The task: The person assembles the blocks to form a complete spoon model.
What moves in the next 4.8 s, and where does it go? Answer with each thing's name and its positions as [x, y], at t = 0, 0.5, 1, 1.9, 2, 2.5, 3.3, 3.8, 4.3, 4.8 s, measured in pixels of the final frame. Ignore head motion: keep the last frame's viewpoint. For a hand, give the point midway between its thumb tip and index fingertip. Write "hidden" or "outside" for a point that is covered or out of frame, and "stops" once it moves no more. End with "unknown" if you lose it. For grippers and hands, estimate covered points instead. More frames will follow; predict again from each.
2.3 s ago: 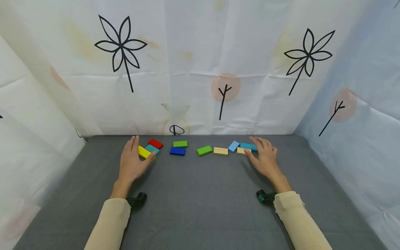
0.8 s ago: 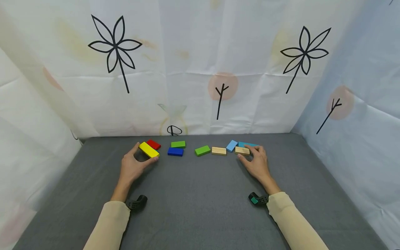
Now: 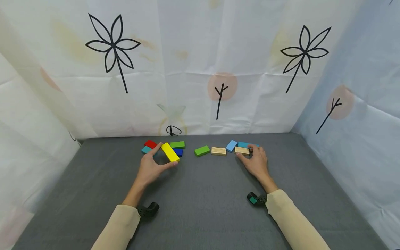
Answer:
long yellow block: [170, 153] [171, 153] [174, 154] [195, 167] [199, 172] [206, 182] stops
left hand: [167, 152] [167, 153] [171, 154] [193, 168] [196, 171] [204, 182] [204, 182] unknown

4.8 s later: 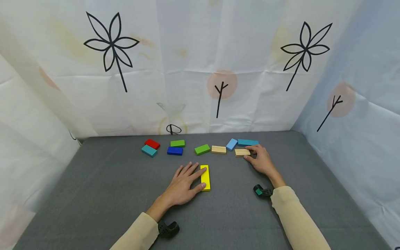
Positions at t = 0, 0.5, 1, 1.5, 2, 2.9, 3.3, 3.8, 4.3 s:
plain wooden block: [242, 152] [242, 148] [225, 150] [211, 158] [205, 161] stops
right hand: [245, 153] [245, 149] [227, 152] [214, 158] [207, 160] [207, 162] [207, 162] [207, 161] [217, 151]

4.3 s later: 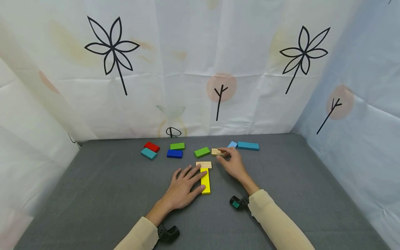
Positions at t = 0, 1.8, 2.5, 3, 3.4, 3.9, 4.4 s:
plain wooden block: [218, 151] [219, 154] [218, 157] [217, 158] stops
right hand: [217, 154] [220, 155] [217, 158] [216, 160] [216, 159] [215, 160] [213, 162]

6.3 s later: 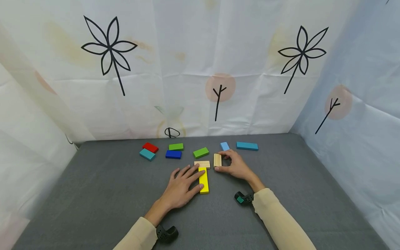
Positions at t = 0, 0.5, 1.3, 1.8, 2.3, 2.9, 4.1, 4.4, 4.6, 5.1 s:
plain wooden block: [217, 160] [215, 163] [208, 192] [206, 200] stops
right hand: [215, 162] [212, 165] [205, 193] [203, 202] [202, 203] [201, 204] [203, 203] [207, 193] [209, 188] [210, 185]

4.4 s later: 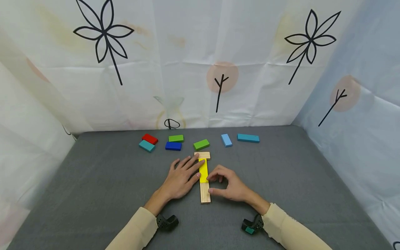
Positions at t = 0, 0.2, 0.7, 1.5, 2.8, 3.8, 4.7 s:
light blue block: [226, 140] [226, 140] [226, 140] [226, 140] [226, 144] [213, 174] [208, 201]
right hand: [207, 186] [210, 180] [211, 177] [226, 142] [226, 144] [213, 174] [207, 200]

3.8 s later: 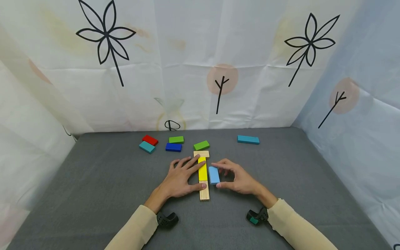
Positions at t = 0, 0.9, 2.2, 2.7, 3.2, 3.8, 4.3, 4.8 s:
light blue block: [214, 176] [208, 202] [206, 210] stops
right hand: [213, 175] [207, 202] [204, 210] [204, 209] [203, 211] [203, 210] [204, 211] [204, 213]

